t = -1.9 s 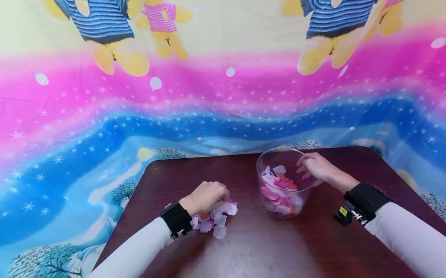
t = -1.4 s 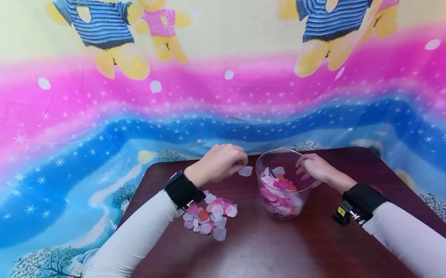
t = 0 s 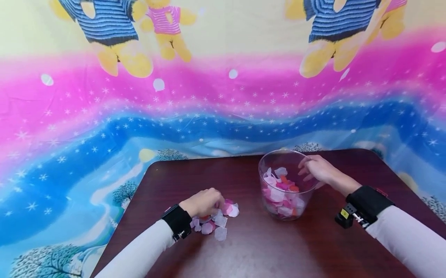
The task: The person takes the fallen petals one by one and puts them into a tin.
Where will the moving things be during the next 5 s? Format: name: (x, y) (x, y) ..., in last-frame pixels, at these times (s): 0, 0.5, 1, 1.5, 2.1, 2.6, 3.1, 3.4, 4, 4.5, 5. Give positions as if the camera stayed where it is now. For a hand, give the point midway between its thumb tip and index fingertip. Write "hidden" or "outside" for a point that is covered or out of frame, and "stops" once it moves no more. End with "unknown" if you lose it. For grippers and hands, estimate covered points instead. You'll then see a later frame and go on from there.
small clump of pink and white petals: hidden (235, 185) (272, 163) hidden hidden hidden hidden hidden hidden hidden hidden
pale lilac petal: (233, 211) (233, 211) (233, 211) (233, 211) (233, 211) (232, 204) (260, 165) (271, 172) hidden hidden hidden
white petal: hidden hidden (240, 203) (240, 203) (240, 203) (240, 203) (240, 203) (240, 203) (240, 203) (239, 200) (263, 159)
left hand: (221, 211) (235, 183) (273, 161) (268, 160) (233, 202) (231, 201) (257, 163) (272, 168) (239, 192) (238, 199) (262, 160)

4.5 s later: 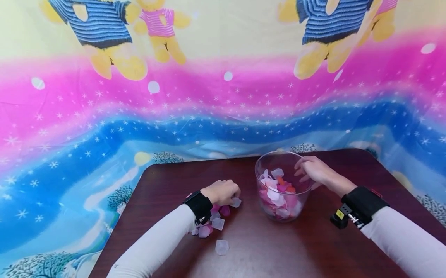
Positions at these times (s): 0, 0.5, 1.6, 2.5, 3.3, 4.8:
white petal: (236, 202) (259, 160) hidden hidden hidden hidden
magenta petal: (225, 211) (225, 211) (225, 210) (261, 168) hidden hidden
left hand: (235, 201) (258, 162) (225, 207) (260, 168) (226, 183) (270, 174)

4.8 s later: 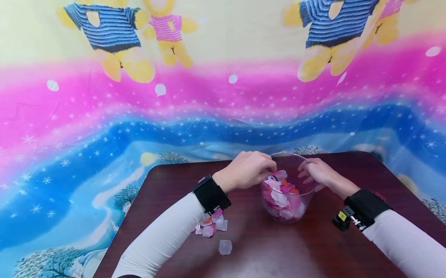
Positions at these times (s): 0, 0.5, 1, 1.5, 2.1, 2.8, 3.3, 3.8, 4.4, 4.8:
red-orange petal: (207, 220) (207, 220) (207, 220) (207, 220) (207, 220) (207, 220) (206, 215) (206, 216) (237, 171) (270, 178)
left hand: (273, 174) (250, 176) (220, 208) (222, 196) (272, 176) (211, 203) (209, 213) (208, 213) (239, 173) (274, 173)

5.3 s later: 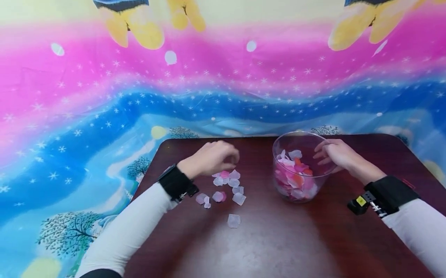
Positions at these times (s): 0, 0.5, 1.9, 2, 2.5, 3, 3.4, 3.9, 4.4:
small folded white petal: (207, 202) (207, 202) (286, 155) hidden hidden hidden hidden hidden hidden
mauve petal: (201, 198) (201, 198) (201, 198) (201, 198) (201, 198) (209, 197) (211, 196) (213, 190) hidden
left hand: (237, 167) (208, 201) (287, 155) (288, 154) (230, 170) (212, 198) (214, 196) (217, 188) (289, 157)

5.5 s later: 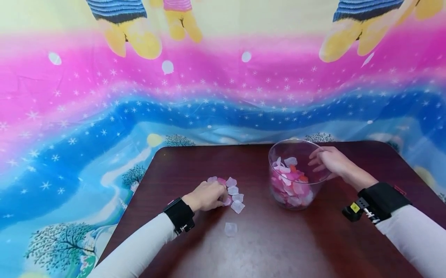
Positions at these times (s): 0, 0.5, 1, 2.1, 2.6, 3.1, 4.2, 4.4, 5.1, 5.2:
light pink petal: (227, 200) (240, 169) hidden hidden hidden hidden hidden hidden hidden hidden
deep pink petal: hidden (228, 202) (228, 202) (229, 201) (265, 163) (284, 168) hidden hidden hidden hidden
left hand: (226, 204) (237, 172) (285, 167) (229, 203) (263, 167) (283, 171) (240, 213) (240, 207) (286, 171) (285, 173)

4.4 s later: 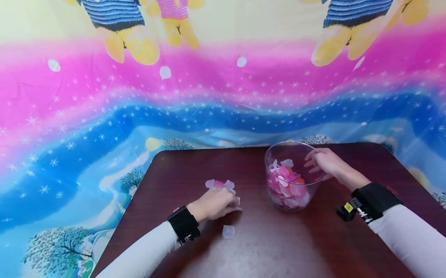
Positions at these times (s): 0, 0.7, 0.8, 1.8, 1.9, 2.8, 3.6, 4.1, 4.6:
large translucent white petal: (229, 232) (229, 232) (229, 232) (231, 232) (232, 231) (280, 171) hidden hidden hidden
pale lilac petal: (210, 184) (210, 184) (210, 184) (210, 184) (210, 184) hidden (212, 183) (212, 184) (265, 166)
left hand: (238, 209) (281, 172) (281, 174) (230, 237) (232, 233) (279, 173) (211, 195) (210, 192) (261, 165)

